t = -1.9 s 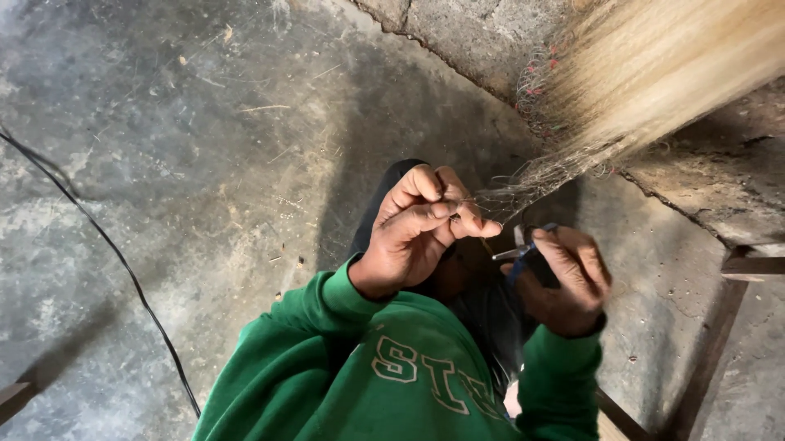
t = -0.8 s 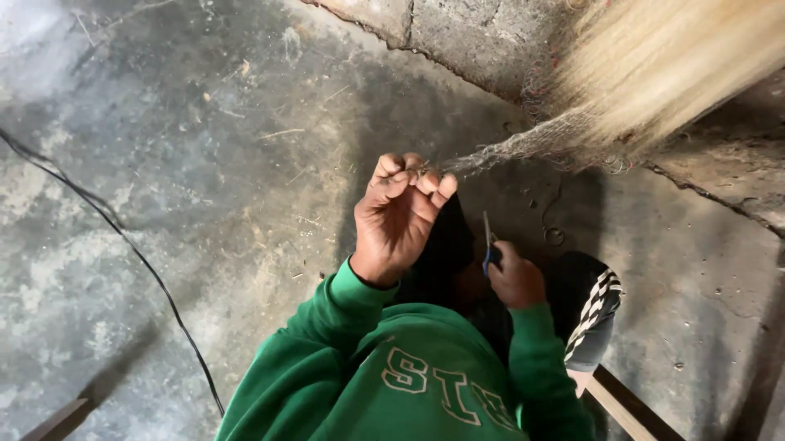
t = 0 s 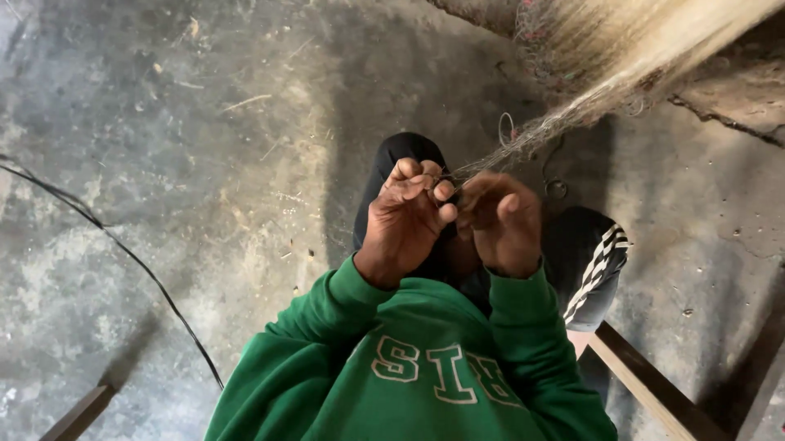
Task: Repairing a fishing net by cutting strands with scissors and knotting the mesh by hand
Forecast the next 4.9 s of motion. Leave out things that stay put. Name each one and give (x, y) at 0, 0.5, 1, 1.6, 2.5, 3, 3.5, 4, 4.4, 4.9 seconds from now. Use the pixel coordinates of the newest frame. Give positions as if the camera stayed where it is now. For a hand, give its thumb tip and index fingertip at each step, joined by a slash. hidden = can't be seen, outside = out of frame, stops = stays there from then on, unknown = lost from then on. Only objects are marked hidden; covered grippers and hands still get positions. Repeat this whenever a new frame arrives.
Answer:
pale nylon fishing net: (577, 108) (561, 106) (534, 112) (564, 119) (590, 92) (614, 70) (598, 72) (582, 84) (573, 86) (561, 100)
left hand: (423, 184)/(410, 176) (398, 163)/(380, 166) (377, 168)/(360, 164) (410, 178)/(427, 190) (405, 171)/(422, 177) (389, 177)/(406, 186) (372, 158)/(388, 167) (376, 144)/(397, 150) (358, 143)/(379, 145) (420, 188)/(387, 156)
right hand: (510, 197)/(468, 187) (463, 220)/(460, 221) (439, 222)/(441, 221) (432, 223)/(435, 218) (440, 224)/(442, 220) (450, 201)/(451, 197) (520, 193)/(514, 196) (512, 204)/(512, 197) (490, 198)/(505, 193) (460, 203)/(487, 200)

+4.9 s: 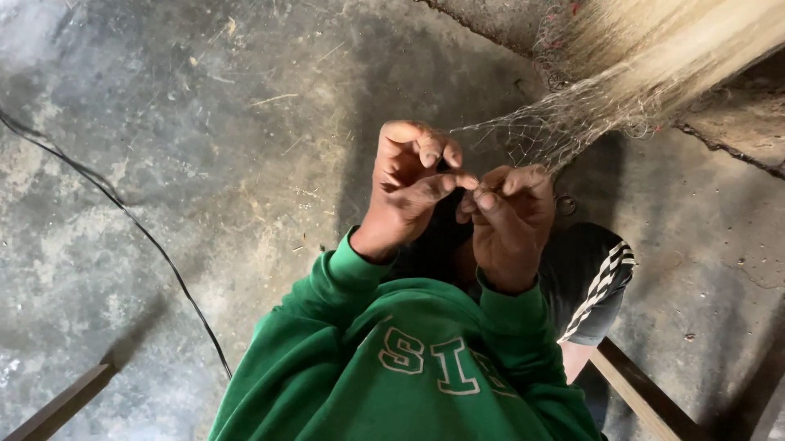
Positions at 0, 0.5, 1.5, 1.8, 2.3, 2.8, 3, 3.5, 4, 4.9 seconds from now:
pale nylon fishing net: (589, 103) (577, 106) (582, 107) (586, 104) (592, 102) (586, 93) (579, 96) (598, 90) (591, 76) (601, 88)
left hand: (450, 179)/(421, 146) (457, 188)/(427, 173) (466, 197)/(454, 153) (466, 193)/(454, 130) (472, 193)/(450, 165) (460, 189)/(429, 156) (460, 188)/(427, 157) (452, 165)/(413, 113) (445, 161)/(403, 114) (459, 173)/(422, 139)
right hand: (485, 197)/(511, 196) (485, 198)/(505, 184) (484, 186)/(484, 193) (494, 200)/(489, 200) (493, 196)/(490, 194) (540, 226)/(554, 203) (522, 207)/(520, 211) (497, 246)/(498, 240) (492, 256)/(500, 257) (491, 248)/(498, 252)

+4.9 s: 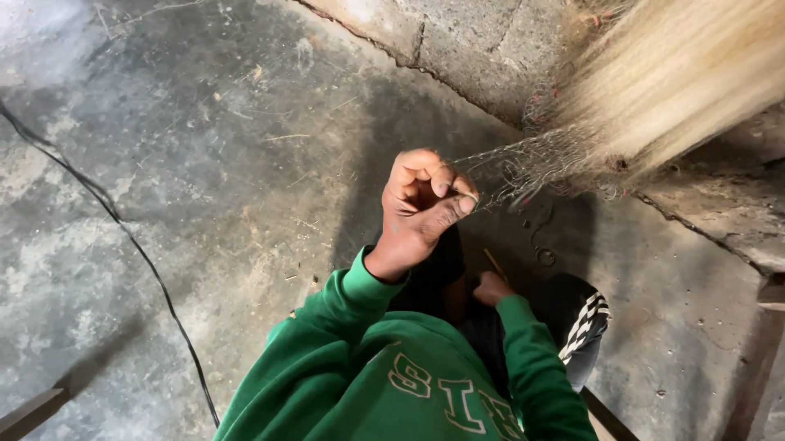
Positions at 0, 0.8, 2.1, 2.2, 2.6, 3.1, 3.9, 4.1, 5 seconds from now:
pale nylon fishing net: (583, 145) (579, 151) (578, 159) (572, 167) (594, 170) (591, 177) (582, 169) stops
left hand: (467, 205)/(439, 172) (474, 220)/(448, 211) (480, 226)/(458, 151) (480, 231)/(458, 154) (492, 245)/(477, 172) (487, 248)/(482, 187) (501, 257)/(508, 258) (496, 236)/(497, 220) (484, 253)/(466, 168)
right hand: (475, 293)/(482, 298) (529, 293)/(535, 254) (469, 266)/(475, 280) (493, 259)/(495, 266) (508, 239)/(507, 233) (522, 243)/(519, 246) (509, 262)/(506, 257) (509, 269)/(508, 266) (514, 251)/(516, 250)

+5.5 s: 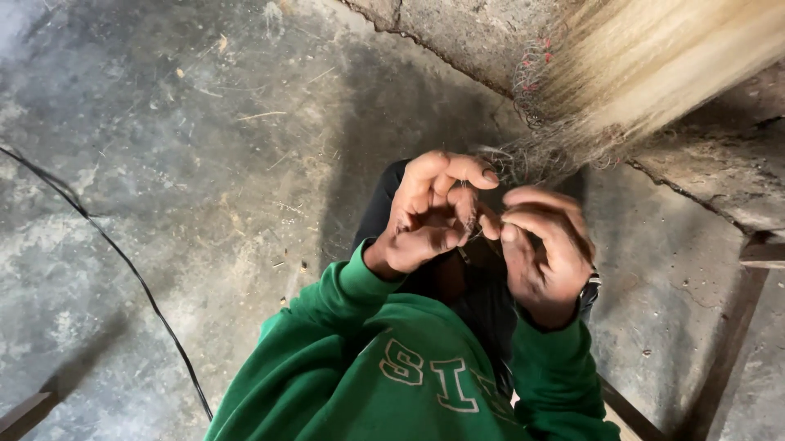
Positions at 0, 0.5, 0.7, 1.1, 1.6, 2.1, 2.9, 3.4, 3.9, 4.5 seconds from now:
blue-handled scissors: hidden hidden hidden hidden (472, 246) (523, 299) (516, 281) (547, 283) hidden hidden
pale nylon fishing net: (586, 132) (589, 124) (598, 126) (600, 129) (592, 126) (597, 130) (593, 139) (587, 129) (605, 123) (613, 148)
left hand: (455, 240)/(445, 148) (450, 232)/(441, 153) (450, 231)/(442, 151) (453, 235)/(443, 152) (446, 232)/(433, 149) (456, 228)/(453, 176) (460, 233)/(465, 191) (452, 221)/(437, 144) (429, 185)/(431, 119) (455, 204)/(465, 181)
right hand: (506, 217)/(503, 216) (468, 251)/(468, 246) (469, 252)/(467, 233) (471, 254)/(471, 237) (471, 260)/(475, 242) (547, 335)/(532, 297) (539, 313)/(524, 275) (549, 315)/(551, 282) (475, 249)/(468, 266) (543, 224)/(530, 216)

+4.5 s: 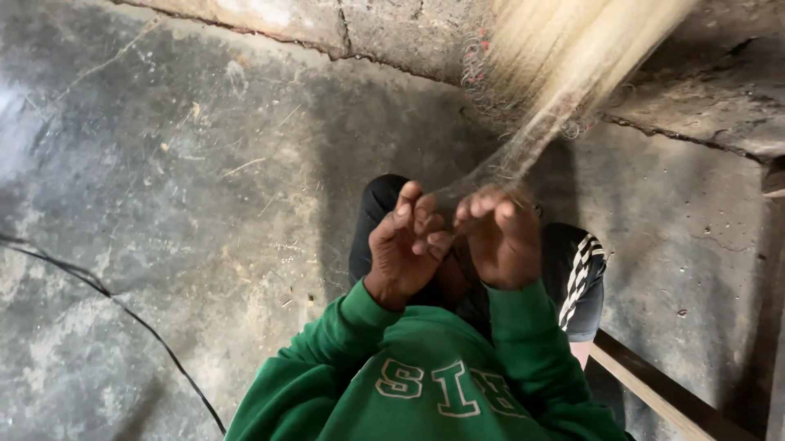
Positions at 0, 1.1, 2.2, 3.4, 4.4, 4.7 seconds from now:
pale nylon fishing net: (546, 120) (577, 106) (565, 138) (560, 138) (537, 121) (538, 108)
left hand: (409, 211)/(413, 186) (500, 164)/(537, 168) (497, 225)/(502, 180) (488, 224)/(485, 184) (467, 198)/(461, 193) (465, 197)/(444, 187)
right hand: (502, 210)/(487, 205) (619, 256)/(602, 256) (613, 234)/(597, 231) (595, 230)/(584, 228) (462, 261)/(468, 266) (464, 261)/(470, 266)

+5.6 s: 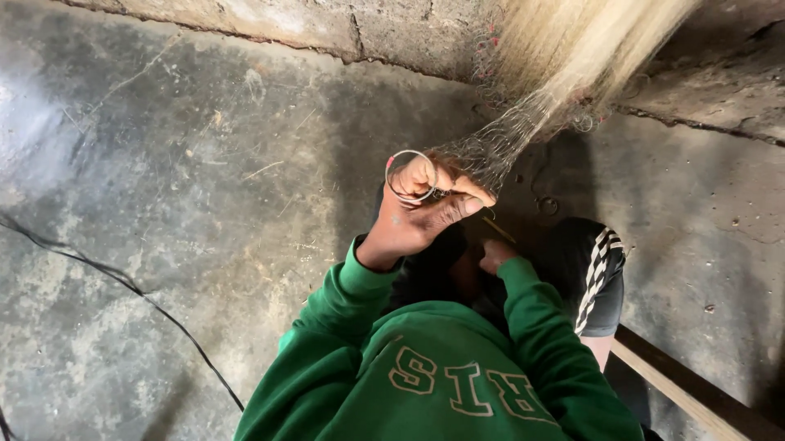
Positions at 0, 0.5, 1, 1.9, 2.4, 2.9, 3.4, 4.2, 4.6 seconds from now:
blue-handled scissors: hidden (509, 271) (519, 240) (573, 240) (632, 167) (645, 210) (638, 226) (625, 223) (598, 240)
pale nylon fishing net: (540, 104) (545, 104) (546, 103) (539, 113) (549, 106) (548, 115) (544, 120) (542, 120) (531, 118)
left hand: (489, 212)/(456, 204) (483, 203)/(452, 194) (489, 213)/(458, 201) (478, 203)/(449, 199) (456, 184)/(440, 180) (456, 177)/(443, 172) (462, 185)/(451, 177) (454, 185)/(451, 166) (449, 190)/(447, 168)
right hand: (477, 260)/(481, 253) (513, 291)/(507, 261) (510, 256)/(530, 227) (532, 256)/(532, 230) (639, 195)/(613, 153) (635, 274)/(613, 207) (622, 272)/(605, 217) (612, 271)/(591, 219) (580, 279)/(559, 230)

